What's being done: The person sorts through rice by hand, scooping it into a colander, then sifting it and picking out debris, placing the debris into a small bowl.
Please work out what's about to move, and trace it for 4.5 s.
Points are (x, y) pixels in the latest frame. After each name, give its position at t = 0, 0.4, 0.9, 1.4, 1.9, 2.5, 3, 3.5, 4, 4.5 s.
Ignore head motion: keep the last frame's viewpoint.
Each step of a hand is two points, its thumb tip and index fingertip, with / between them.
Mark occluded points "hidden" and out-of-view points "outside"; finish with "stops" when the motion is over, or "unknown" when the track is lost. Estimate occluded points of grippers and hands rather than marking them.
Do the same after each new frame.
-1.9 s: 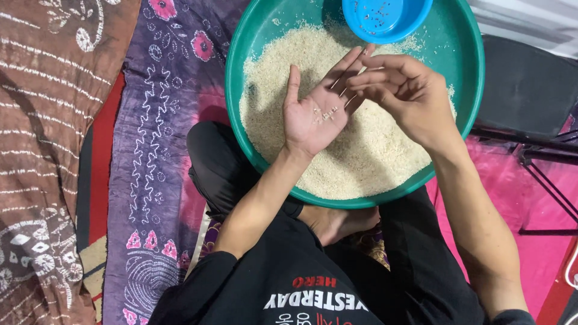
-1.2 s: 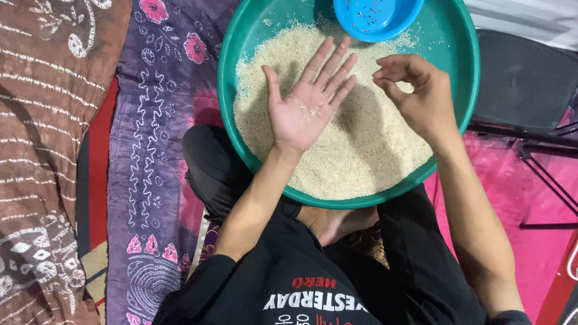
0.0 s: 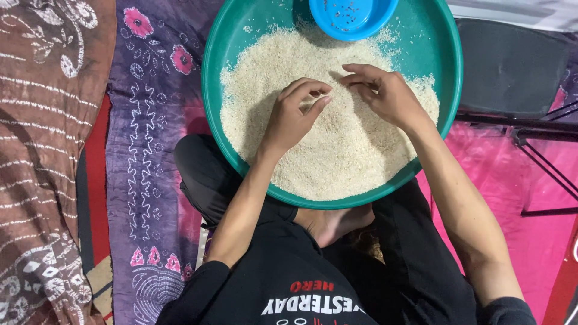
left hand: (331, 100)/(331, 92) (307, 76)/(311, 67) (259, 63)/(331, 39) (259, 68)/(339, 45) (255, 75)/(334, 45) (245, 78)/(324, 45) (258, 81)/(330, 52) (252, 82)/(326, 53) (252, 82)/(319, 52) (257, 81)/(325, 54)
right hand: (358, 90)/(343, 68) (350, 92)/(345, 68) (326, 112)/(303, 85) (325, 114)/(312, 93) (319, 134)/(311, 129) (317, 133)/(307, 132) (310, 135)/(308, 126) (313, 130)/(308, 122) (303, 131)/(303, 122) (310, 128)/(308, 120)

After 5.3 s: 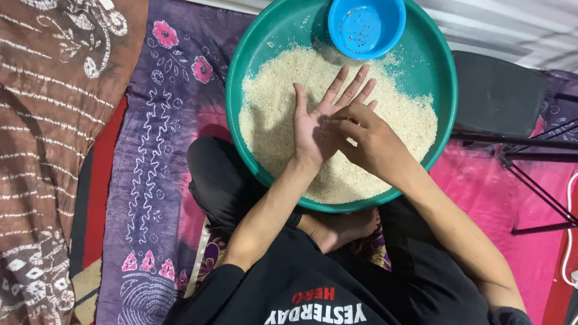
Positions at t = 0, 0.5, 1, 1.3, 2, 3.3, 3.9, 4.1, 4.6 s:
left hand: (291, 83)/(345, 66) (316, 84)/(355, 82) (331, 109)/(333, 105) (341, 111)/(321, 120) (342, 117)/(338, 113) (334, 141)/(328, 113) (319, 99)/(308, 73) (310, 98)/(313, 88) (315, 101)/(298, 120)
right hand: (333, 132)/(328, 127) (337, 129)/(333, 130) (348, 128)/(343, 126) (344, 142)/(341, 140) (369, 98)/(365, 97) (342, 114)/(340, 99) (319, 151)/(312, 133) (330, 143)/(322, 129) (331, 116)/(322, 101)

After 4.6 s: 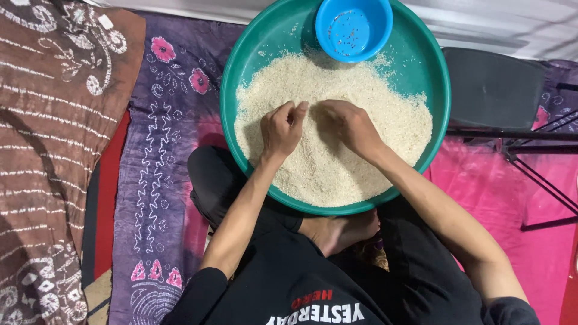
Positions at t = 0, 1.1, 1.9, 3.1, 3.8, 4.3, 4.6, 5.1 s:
left hand: (308, 107)/(294, 126) (298, 103)/(291, 129) (331, 129)/(337, 120) (327, 126)/(330, 125) (325, 130)/(331, 128) (308, 122)/(311, 121) (327, 134)/(331, 131) (332, 140)/(333, 136)
right hand: (326, 121)/(316, 106) (350, 122)/(347, 119) (359, 118)/(355, 112) (373, 113)/(361, 106) (370, 116)/(359, 109) (362, 127)/(353, 123) (357, 121)/(349, 113) (349, 135)/(343, 130)

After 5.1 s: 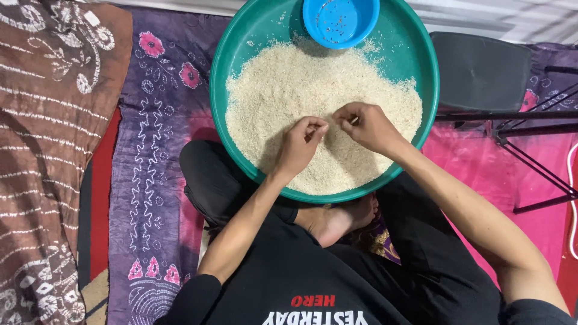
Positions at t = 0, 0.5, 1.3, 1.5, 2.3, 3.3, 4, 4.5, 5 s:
left hand: (324, 128)/(325, 125) (303, 106)/(305, 102) (273, 89)/(308, 89) (264, 89)/(320, 79) (266, 104)/(301, 88) (299, 97)/(296, 83) (323, 114)/(321, 109) (329, 118)/(331, 112) (327, 113)/(329, 112)
right hand: (341, 123)/(335, 119) (327, 124)/(321, 122) (305, 144)/(296, 107) (287, 177)/(277, 132) (321, 117)/(317, 83) (351, 82)/(336, 70) (334, 118)/(330, 107) stops

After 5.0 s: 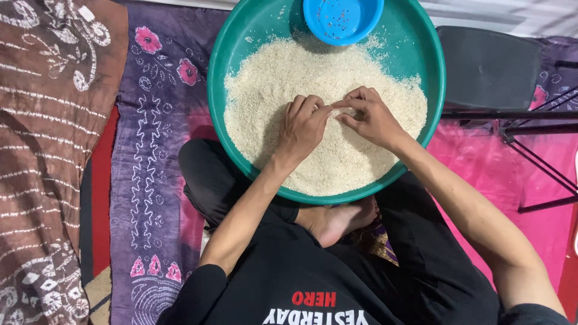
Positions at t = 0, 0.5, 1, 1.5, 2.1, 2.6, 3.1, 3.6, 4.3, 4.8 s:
left hand: (329, 113)/(331, 111) (318, 113)/(320, 112) (317, 112)/(319, 110) (311, 117)/(311, 114) (303, 109)/(303, 112) (298, 100)/(305, 104) (309, 112)/(304, 110) (298, 105)/(301, 103) (315, 96)/(316, 97) (304, 51)/(318, 34)
right hand: (338, 118)/(334, 106) (370, 101)/(361, 94) (352, 114)/(347, 109) (341, 109)/(336, 105) (327, 103)/(325, 97) (332, 103)/(329, 100) (338, 109)/(326, 104) (322, 119)/(310, 113) (337, 103)/(331, 98) (348, 99)/(345, 102)

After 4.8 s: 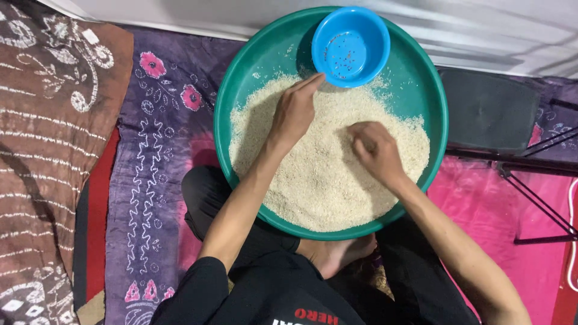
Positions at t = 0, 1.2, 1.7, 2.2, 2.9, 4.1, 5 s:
left hand: (310, 90)/(324, 75) (310, 151)/(312, 131) (296, 141)/(311, 125) (306, 144)/(312, 142) (327, 151)/(331, 149) (297, 120)/(362, 112) (291, 121)/(356, 106)
right hand: (352, 137)/(349, 140) (331, 157)/(322, 137) (323, 167)/(312, 150) (359, 143)/(352, 138) (374, 151)/(373, 133) (327, 171)/(326, 151) (326, 180)/(321, 151)

